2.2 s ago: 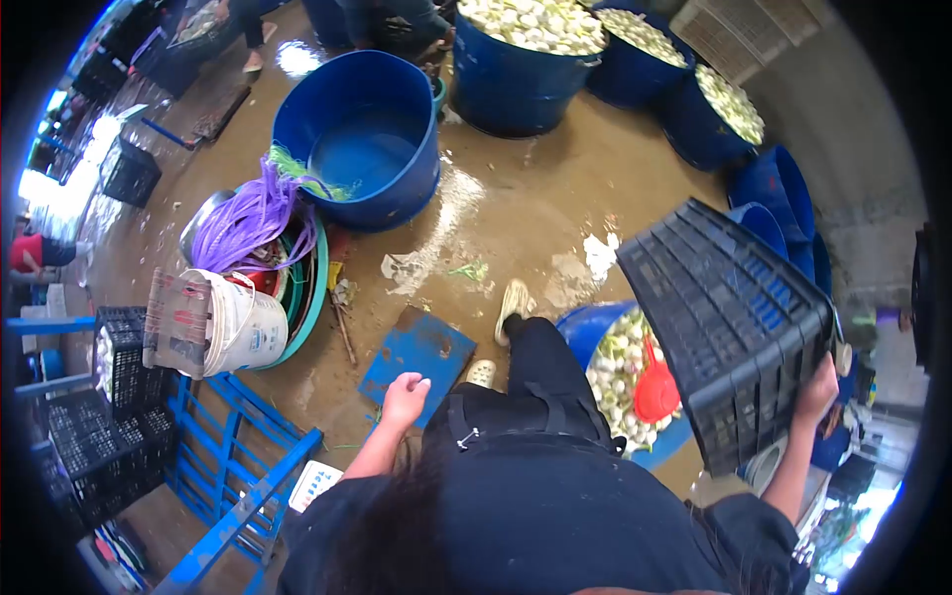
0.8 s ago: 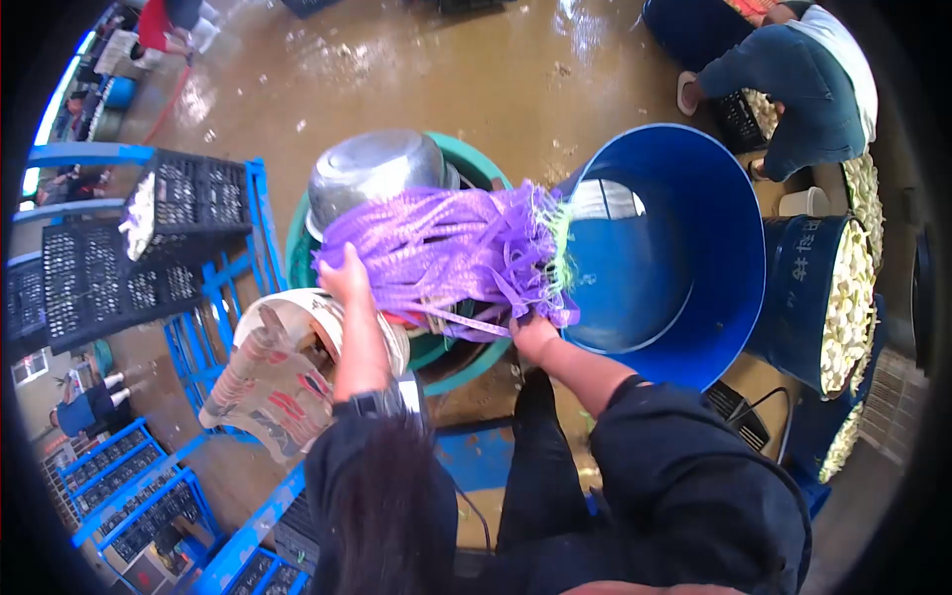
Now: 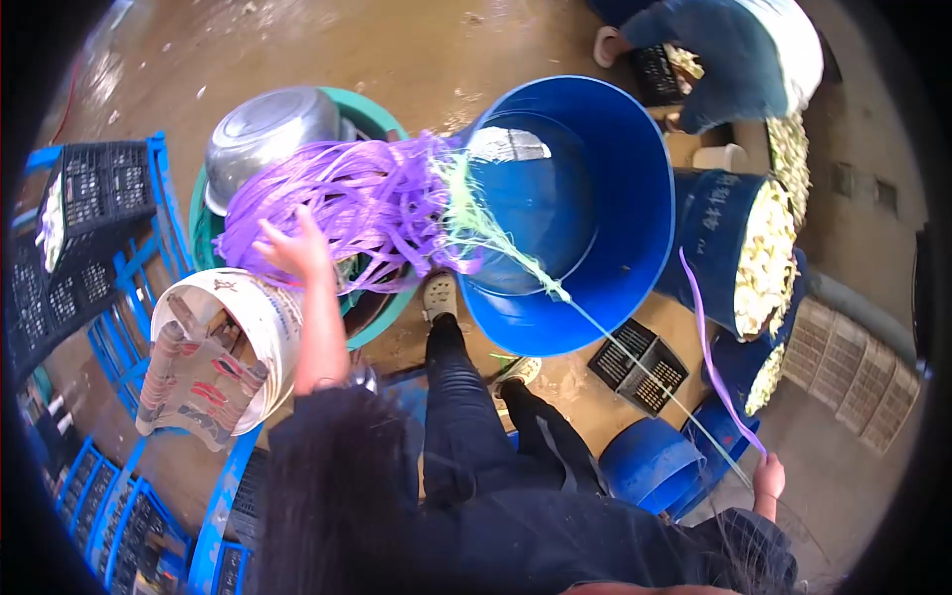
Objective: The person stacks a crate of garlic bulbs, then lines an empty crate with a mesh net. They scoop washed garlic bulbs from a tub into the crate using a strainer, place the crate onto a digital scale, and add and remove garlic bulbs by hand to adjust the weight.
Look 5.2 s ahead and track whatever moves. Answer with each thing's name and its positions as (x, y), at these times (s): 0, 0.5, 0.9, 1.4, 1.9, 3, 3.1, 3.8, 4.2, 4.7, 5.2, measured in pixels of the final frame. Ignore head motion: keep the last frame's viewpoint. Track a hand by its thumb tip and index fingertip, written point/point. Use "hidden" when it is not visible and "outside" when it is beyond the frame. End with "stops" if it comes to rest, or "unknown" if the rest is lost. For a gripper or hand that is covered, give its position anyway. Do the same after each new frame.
bundle of purple mesh nets: (354, 211) (440, 258) (440, 258) (440, 258) (440, 258) (440, 258) (440, 258) hidden hidden hidden hidden
purple mesh net: (711, 364) (744, 490) (737, 535) (675, 568) (730, 531) (765, 480) (759, 500) (779, 497) (786, 490) (780, 482) (767, 467)
left hand: (311, 205)/(266, 219) (602, 303)/(594, 295) (718, 321)/(708, 304) (675, 447)/(677, 419) (772, 425)/(772, 418) (838, 331)/(840, 284) (792, 213)/(766, 154) (773, 498)/(770, 494) (785, 481)/(785, 485) (779, 489)/(785, 479) (774, 436)/(771, 435)
right hand: (765, 450)/(764, 458) (769, 544)/(769, 549) (724, 584)/(721, 585) outside (742, 550)/(738, 553) (728, 481)/(725, 482) (716, 499)/(713, 499) (778, 511)/(778, 500) (773, 505)/(775, 503) (773, 489)/(770, 487) (766, 496)/(764, 493)

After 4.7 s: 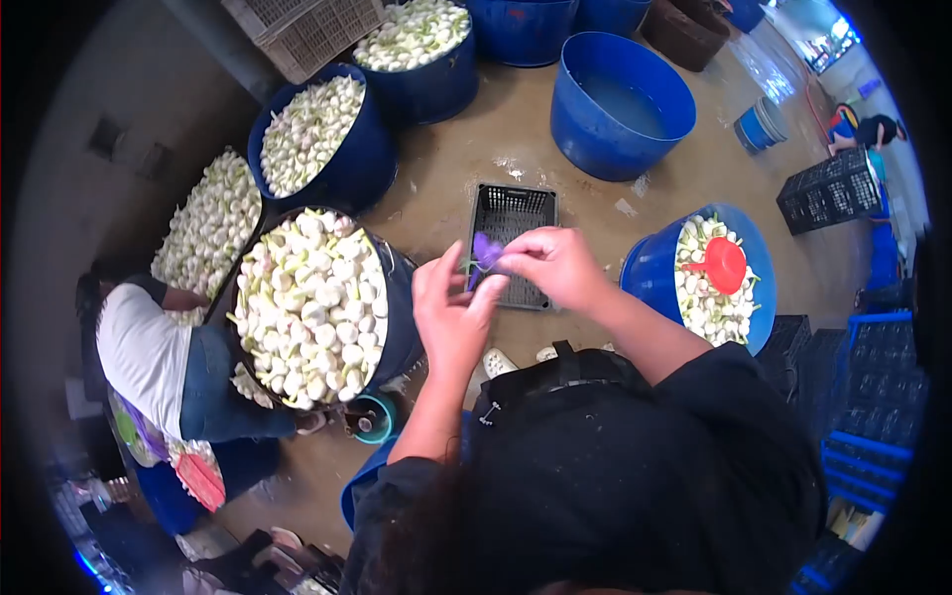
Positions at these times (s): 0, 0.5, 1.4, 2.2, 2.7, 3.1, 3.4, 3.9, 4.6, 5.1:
purple mesh net: (483, 256) (482, 274) (601, 212) (512, 236) (507, 243) (512, 238) (514, 238) (509, 259) (519, 256) (512, 252)
left hand: (495, 268)/(467, 247) (428, 289)/(432, 287) (512, 276)/(514, 281) (435, 172)/(426, 187) (418, 219)/(413, 228) (454, 268)/(457, 280) (476, 279)/(480, 289) (447, 303)/(449, 316) (443, 310)/(446, 318) (443, 312)/(446, 312)
right hand: (510, 252)/(511, 248) (539, 211)/(536, 220) (675, 130)/(675, 132) (602, 206)/(604, 214) (576, 230)/(573, 235) (573, 246)/(569, 249) (555, 258)/(538, 258) (501, 289)/(501, 298) (544, 232)/(541, 238) (560, 270)/(547, 276)

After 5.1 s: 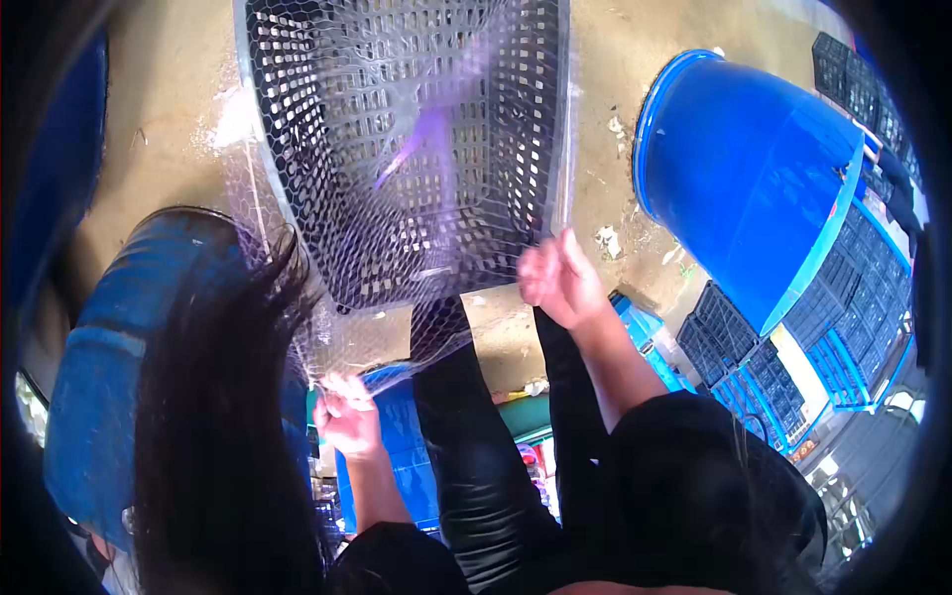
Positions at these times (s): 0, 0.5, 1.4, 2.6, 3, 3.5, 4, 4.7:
black plastic crate: (405, 141) (397, 148) outside stops
purple mesh net: (419, 164) (434, 154) (550, 3) stops
left hand: (317, 395)/(324, 399) (328, 286)/(335, 278) (406, 84)/(377, 86) unknown
right hand: (583, 222)/(553, 262) (544, 204)/(539, 223) (805, 175)/(801, 173) unknown

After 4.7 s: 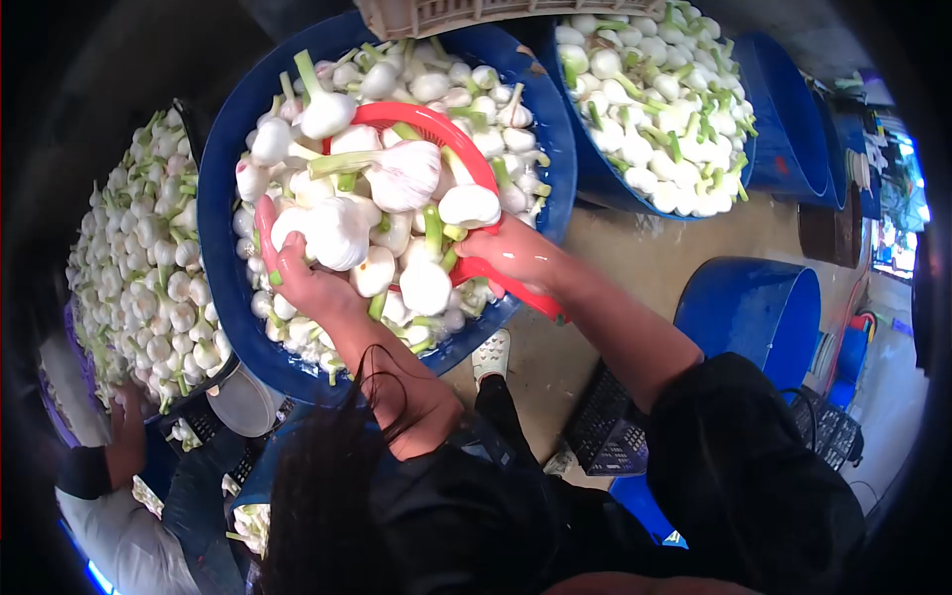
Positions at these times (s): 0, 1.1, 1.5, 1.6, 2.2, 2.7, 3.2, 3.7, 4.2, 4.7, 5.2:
black plastic crate: (610, 424) (610, 424) (610, 424) (610, 424) (610, 424) (610, 424) (610, 424) (610, 424) (610, 424) (610, 424) (610, 390)
red plastic strainer: (405, 201) (675, 439) (703, 328) (598, 237) (420, 185) (720, 429) (699, 464) (651, 498) (641, 499) (664, 498) (701, 552)
scoop of garlic bulbs: (379, 201) (634, 417) (631, 417) (631, 417) (631, 417) (631, 417) hidden hidden hidden hidden hidden
left hand: (292, 235)/(271, 194) (662, 398)/(648, 371) (374, 249)/(325, 249) (357, 242)/(313, 242) (399, 175)/(371, 177) (699, 386)/(697, 369) (653, 436)/(648, 431) (623, 432)/(635, 424) (650, 380)/(650, 373) (601, 440)/(601, 416) (622, 432)/(622, 421)
right hand: (459, 245)/(445, 225) (666, 451)/(687, 457) (674, 388)/(680, 381) (631, 320)/(638, 294) (469, 231)/(488, 156) (702, 481)/(738, 444) (685, 488)/(698, 485) (640, 506)/(637, 502) (631, 505)/(629, 500) (655, 512)/(653, 509) (695, 560)/(697, 562)

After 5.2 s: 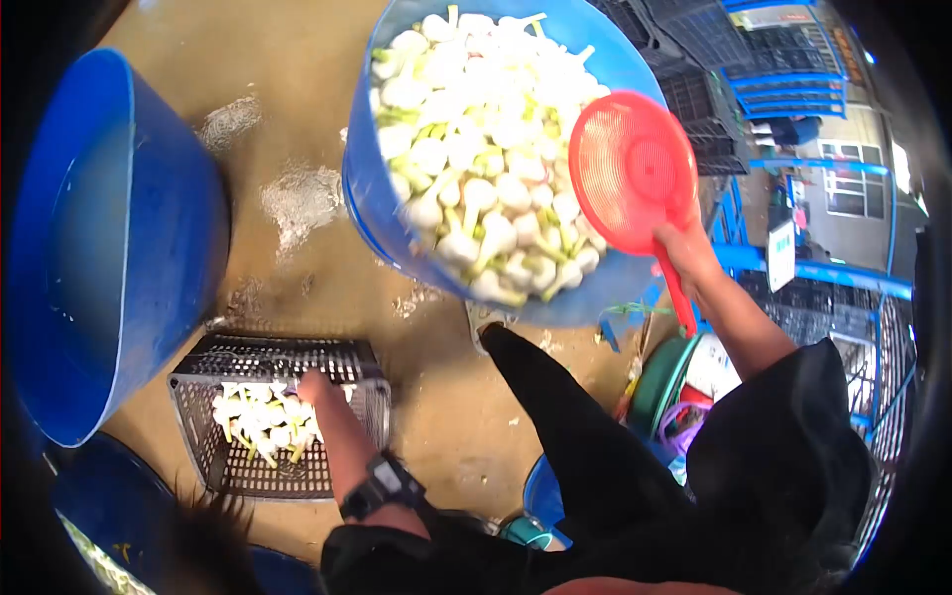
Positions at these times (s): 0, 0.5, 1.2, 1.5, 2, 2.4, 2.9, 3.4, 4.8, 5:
black plastic crate: (280, 414) (365, 350) stops
purple mesh net: (283, 409) hidden hidden hidden hidden hidden hidden hidden (367, 349) (367, 349)
red plastic strainer: (634, 174) (642, 171) (632, 158) (651, 138) (649, 168) (559, 173) (568, 166) (572, 140) (502, 364) (517, 383)
scoop of garlic bulbs: hidden hidden hidden hidden hidden hidden (495, 188) (531, 152) (357, 366) hidden
left hand: (331, 370)/(316, 370) (457, 295)/(436, 298) (503, 170)/(500, 174) (556, 178)/(552, 175) (350, 51)/outside (437, 91)/(386, 93) (458, 114)/(447, 133) (530, 106)/(495, 96) (348, 384)/(347, 383) (332, 313)/(325, 307)
right hand: (654, 218)/(669, 185) (668, 198)/(675, 175) (660, 187)/(660, 177) (682, 176)/(674, 176) (679, 199)/(676, 184) (575, 205)/(593, 186) (575, 175)/(574, 186) (607, 163)/(590, 153) (541, 412)/(551, 366) (554, 411)/(560, 362)

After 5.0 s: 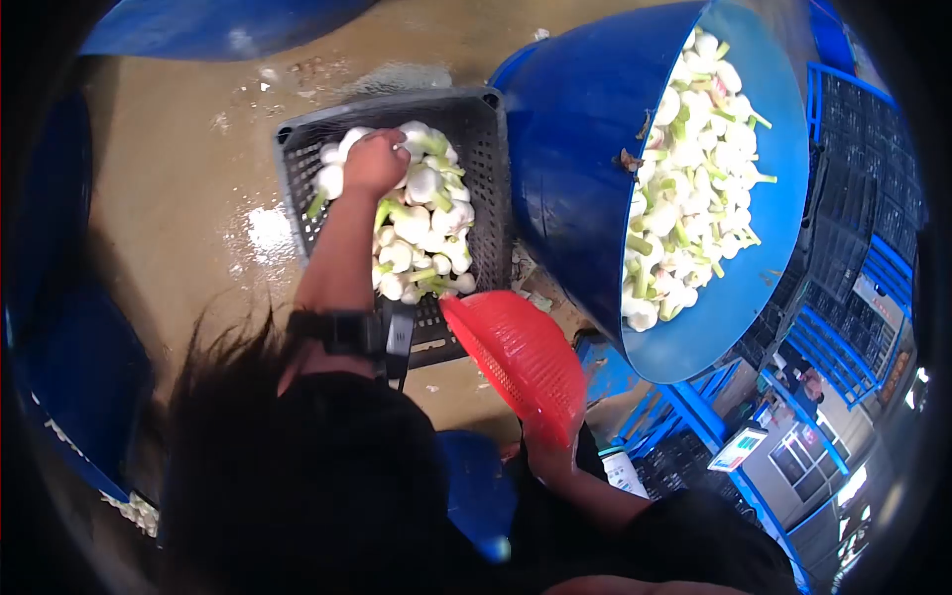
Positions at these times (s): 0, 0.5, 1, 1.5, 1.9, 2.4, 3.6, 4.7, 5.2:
red plastic strainer: (518, 363) (505, 351) (496, 349) (496, 344) (571, 375) (709, 255) (759, 235) (748, 299) (662, 216)
scoop of garlic bulbs: hidden hidden hidden hidden hidden hidden (741, 223) (426, 223) hidden
left hand: (403, 144)/(399, 135) (402, 149)/(399, 144) (387, 141)/(379, 139) (379, 152)/(376, 145) (229, 291)/(229, 283) (671, 89)/(595, 87) (837, 279)/(845, 250) (262, 365)/(237, 351) (650, 95)/(596, 81)
right hand: (527, 417)/(577, 378) (529, 404)/(563, 351) (521, 404)/(548, 359) (520, 397)/(550, 355) (609, 424)/(618, 383) (706, 284)/(727, 280) (780, 274)/(767, 254) (736, 344)/(740, 330) (651, 240)/(662, 238)

